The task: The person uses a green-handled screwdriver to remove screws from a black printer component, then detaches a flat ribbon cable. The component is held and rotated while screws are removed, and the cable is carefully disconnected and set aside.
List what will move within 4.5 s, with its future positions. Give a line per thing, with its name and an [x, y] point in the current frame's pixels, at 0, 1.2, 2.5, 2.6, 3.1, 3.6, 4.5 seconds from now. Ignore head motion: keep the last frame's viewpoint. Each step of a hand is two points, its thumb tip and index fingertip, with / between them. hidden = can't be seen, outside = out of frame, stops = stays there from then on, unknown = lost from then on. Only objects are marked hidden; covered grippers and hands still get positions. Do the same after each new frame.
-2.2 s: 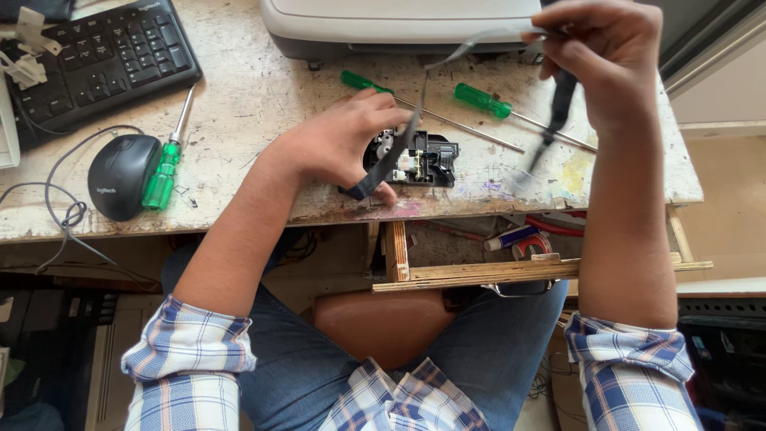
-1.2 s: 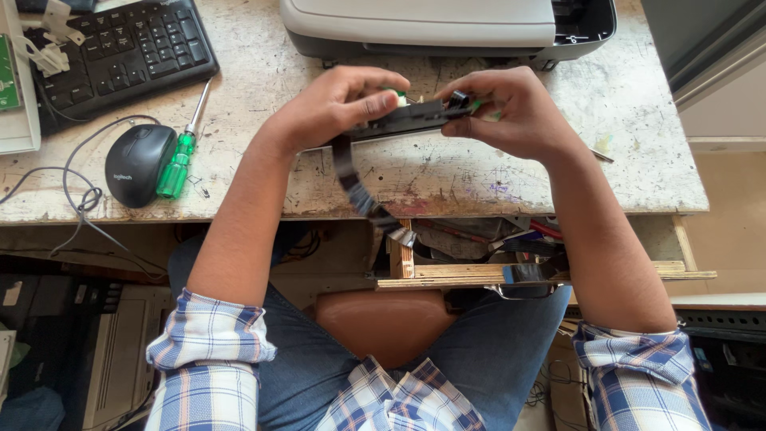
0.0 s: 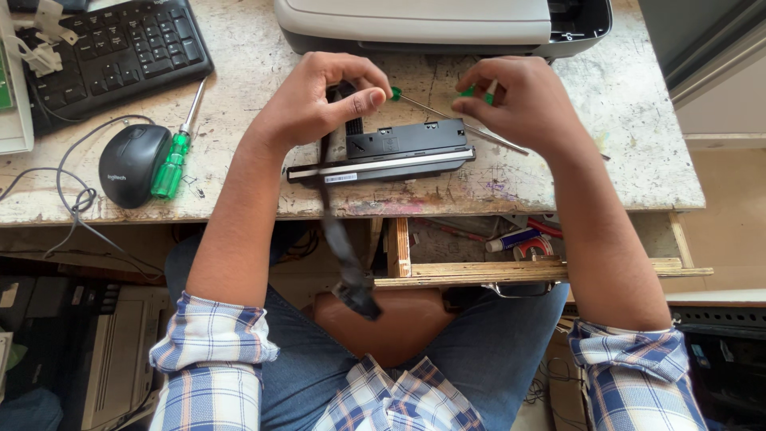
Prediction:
black flat ribbon cable: [329, 204] [305, 197] stops
long green-handled screwdriver: [437, 113] [480, 42] [469, 144] stops
long green-handled screwdriver: [521, 115] [521, 115] [519, 120] [519, 122] [544, 54] [547, 49] [528, 61]
left hand: [388, 102]/[385, 98] [388, 146]/[385, 122] [389, 151]/[391, 129] [389, 152]/[390, 131] [389, 155]/[392, 138] [391, 162]/[391, 138] [393, 162]/[393, 138]
right hand: [455, 108]/[465, 88] [519, 74]/[504, 83] [485, 127]/[500, 76] [496, 121]/[504, 78] [538, 43]/outside [584, 33]/outside [551, 46]/outside

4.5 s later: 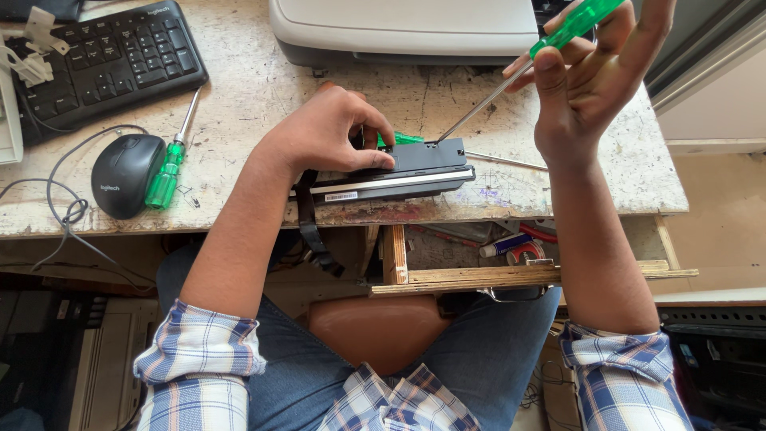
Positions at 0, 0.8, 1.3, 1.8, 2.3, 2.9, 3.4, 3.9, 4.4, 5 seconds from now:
black scanner head assembly: [397, 172] [413, 181] [413, 181] [394, 181] [354, 161] [347, 160] [349, 157] [351, 157] [346, 155] [348, 147]
black flat ribbon cable: [305, 210] [305, 210] [305, 210] [305, 210] [324, 143] [306, 146] [301, 161] [308, 174] [310, 173] [316, 177]
long green-handled screwdriver: [521, 72] [528, 71] [650, 44] [473, 147] [421, 159] [558, 121] [507, 40] [488, 31] [467, 44] [488, 73]
left hand: [390, 169]/[389, 146] [377, 145]/[368, 163] [398, 231]/[391, 219] [398, 234]/[389, 218] [332, 178]/[365, 121] [325, 130]/[349, 112] [350, 144]/[350, 111] [354, 143]/[354, 111] [360, 145]/[354, 114] [374, 140]/[367, 113]
right hand: [542, 56]/outside [533, 61]/outside [607, 62]/[646, 8] [421, 201]/[403, 138] [388, 199]/[394, 129] [589, 95]/outside outside outside outside outside

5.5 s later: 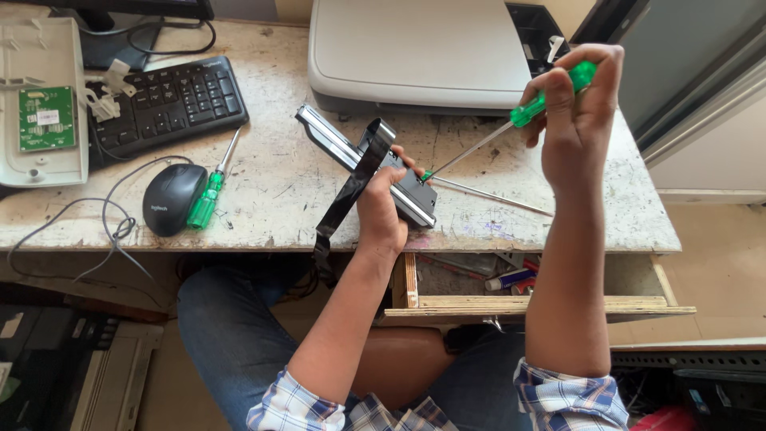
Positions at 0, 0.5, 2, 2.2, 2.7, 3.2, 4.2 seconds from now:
black scanner head assembly: [378, 170] [384, 170] [343, 163] [345, 163] [336, 158] [338, 161] [306, 159]
black flat ribbon cable: [349, 192] [350, 194] [350, 216] [349, 215] [343, 214] [345, 214] [273, 167]
long green-handled screwdriver: [509, 123] [518, 138] [448, 237] [452, 236] [445, 231] [454, 237] [407, 121]
left hand: [402, 172]/[400, 148] [404, 174]/[403, 150] [369, 173]/[382, 149] [370, 173]/[383, 149] [365, 171]/[376, 146] [363, 174]/[375, 147] [278, 136]/[328, 116]
right hand: [563, 73]/[563, 79] [569, 105]/[583, 107] [467, 256]/[448, 233] [466, 252]/[449, 234] [467, 260]/[448, 226] [466, 252]/[454, 240] [376, 186]/[399, 160]

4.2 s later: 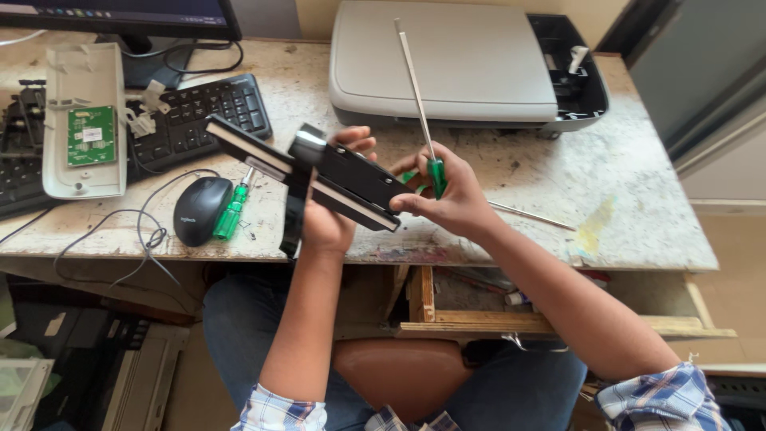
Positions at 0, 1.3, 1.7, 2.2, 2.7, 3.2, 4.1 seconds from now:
black scanner head assembly: [329, 175] [355, 165] [356, 158] [365, 182] [293, 138] [303, 134] [325, 131]
black flat ribbon cable: [298, 182] [294, 203] [314, 198] [335, 188] [290, 171] [304, 182] [310, 194]
long green-handled screwdriver: [427, 138] [395, 295] [447, 215] [468, 135] [423, 164] [441, 176] [446, 177]
left hand: [303, 154]/[351, 133] [291, 175]/[359, 130] [324, 173]/[357, 126] [364, 165]/[379, 130] [302, 123]/[316, 103] [318, 129]/[324, 113] [341, 131]/[352, 120]
right hand: [396, 200]/[419, 175] [401, 241]/[416, 242] [413, 203]/[442, 207] [430, 177]/[449, 176] [440, 183]/[435, 186] [451, 188]/[447, 179] [459, 189]/[453, 179]

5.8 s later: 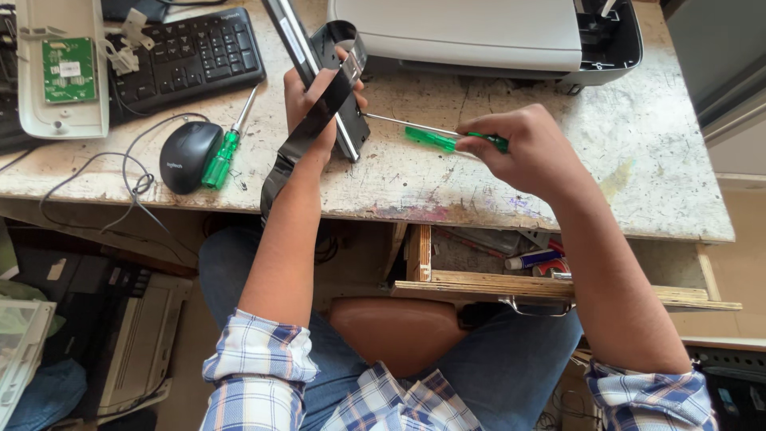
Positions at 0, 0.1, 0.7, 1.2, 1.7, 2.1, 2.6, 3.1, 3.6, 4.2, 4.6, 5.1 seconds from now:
black scanner head assembly: [326, 84] [327, 85] [344, 89] [384, 146] [396, 152] [394, 154] [419, 179] [435, 182] [441, 194] [434, 187] [444, 171] [447, 174]
black flat ribbon cable: [303, 138] [304, 138] [315, 133] [344, 154] [361, 154] [342, 160] [264, 100] [318, 41] stops
long green-handled screwdriver: [452, 133] [452, 133] [485, 120] [469, 87] [493, 125] [477, 146] [503, 134] [502, 155] [547, 126] [616, 80] [588, 70] [573, 73]
left hand: [332, 69]/[350, 60] [332, 69]/[351, 61] [342, 73]/[371, 71] [354, 109]/[402, 117] [363, 105]/[411, 120] [380, 139]/[378, 124] [276, 108]/[253, 150] [450, 230]/[430, 133] [449, 226]/[437, 161] [444, 221]/[449, 161] [467, 213]/[469, 131] [498, 208]/[462, 147]
right hand: [456, 148]/[460, 133] [456, 148]/[460, 130] [493, 137]/[507, 117] [485, 96]/[567, 38] [454, 154]/[459, 133] [444, 165]/[458, 155] [463, 147]/[472, 143] [457, 153]/[466, 153] [501, 104]/[504, 104] outside outside [689, 4]/outside

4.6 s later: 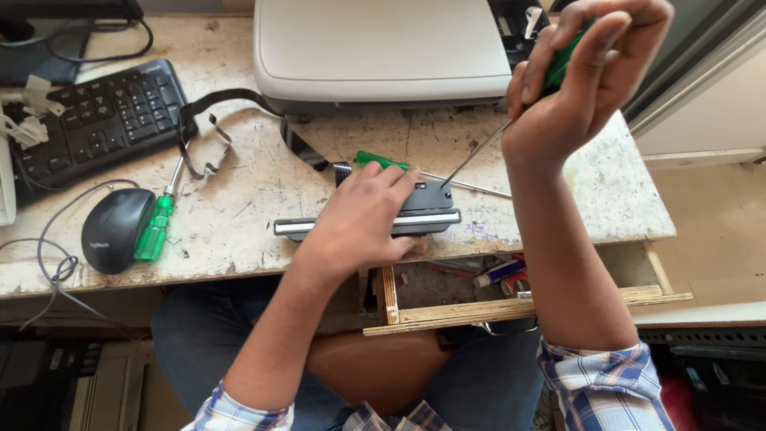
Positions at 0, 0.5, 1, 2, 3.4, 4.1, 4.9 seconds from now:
long green-handled screwdriver: [515, 117] [501, 123] [463, 117] [449, 89] [493, 126] [499, 127] [505, 132]
left hand: [423, 251]/[414, 168] [452, 244]/[410, 184] [454, 246]/[411, 185] [453, 239]/[406, 187] [454, 258]/[403, 198] [453, 260]/[402, 212] [453, 260]/[403, 209]
right hand: [620, 43]/[586, 39] [594, 61]/[573, 42] [520, 32]/[510, 24] [454, 18]/outside [565, 53]/[560, 52] [566, 50]/[564, 32] [577, 60]/[575, 51]

